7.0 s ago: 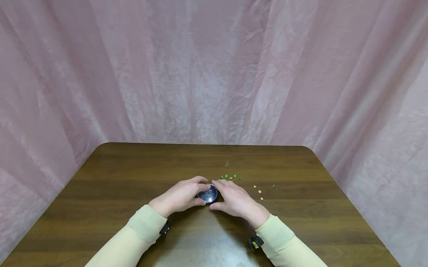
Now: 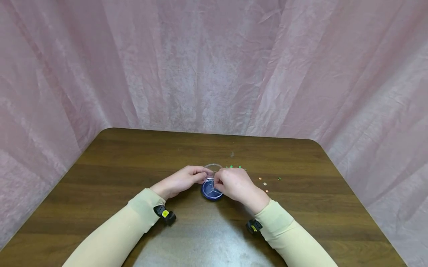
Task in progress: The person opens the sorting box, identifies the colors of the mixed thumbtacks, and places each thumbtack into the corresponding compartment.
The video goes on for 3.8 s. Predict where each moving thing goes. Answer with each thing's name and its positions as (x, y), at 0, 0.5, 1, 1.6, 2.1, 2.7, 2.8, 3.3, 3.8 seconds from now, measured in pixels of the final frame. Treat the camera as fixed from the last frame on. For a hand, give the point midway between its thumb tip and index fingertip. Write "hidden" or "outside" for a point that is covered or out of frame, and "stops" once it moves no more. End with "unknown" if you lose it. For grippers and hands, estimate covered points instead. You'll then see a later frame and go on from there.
red thumbtack: hidden hidden hidden hidden (233, 193) hidden hidden hidden (221, 167)
right hand: (215, 185) (221, 183) (235, 192) (235, 191) (235, 189) (234, 192) (234, 191) (227, 184) (220, 169)

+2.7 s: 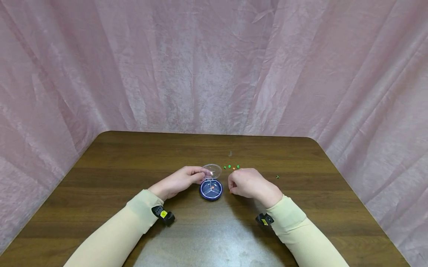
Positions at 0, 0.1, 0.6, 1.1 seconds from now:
right hand: (232, 191) (232, 190) (225, 184) (217, 169)

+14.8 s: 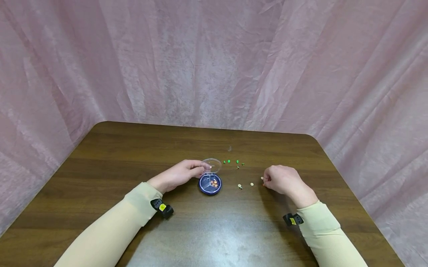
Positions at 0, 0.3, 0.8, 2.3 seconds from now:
red thumbtack: (263, 185) (263, 184) hidden (239, 155)
right hand: (266, 184) (266, 184) (261, 180) (239, 161)

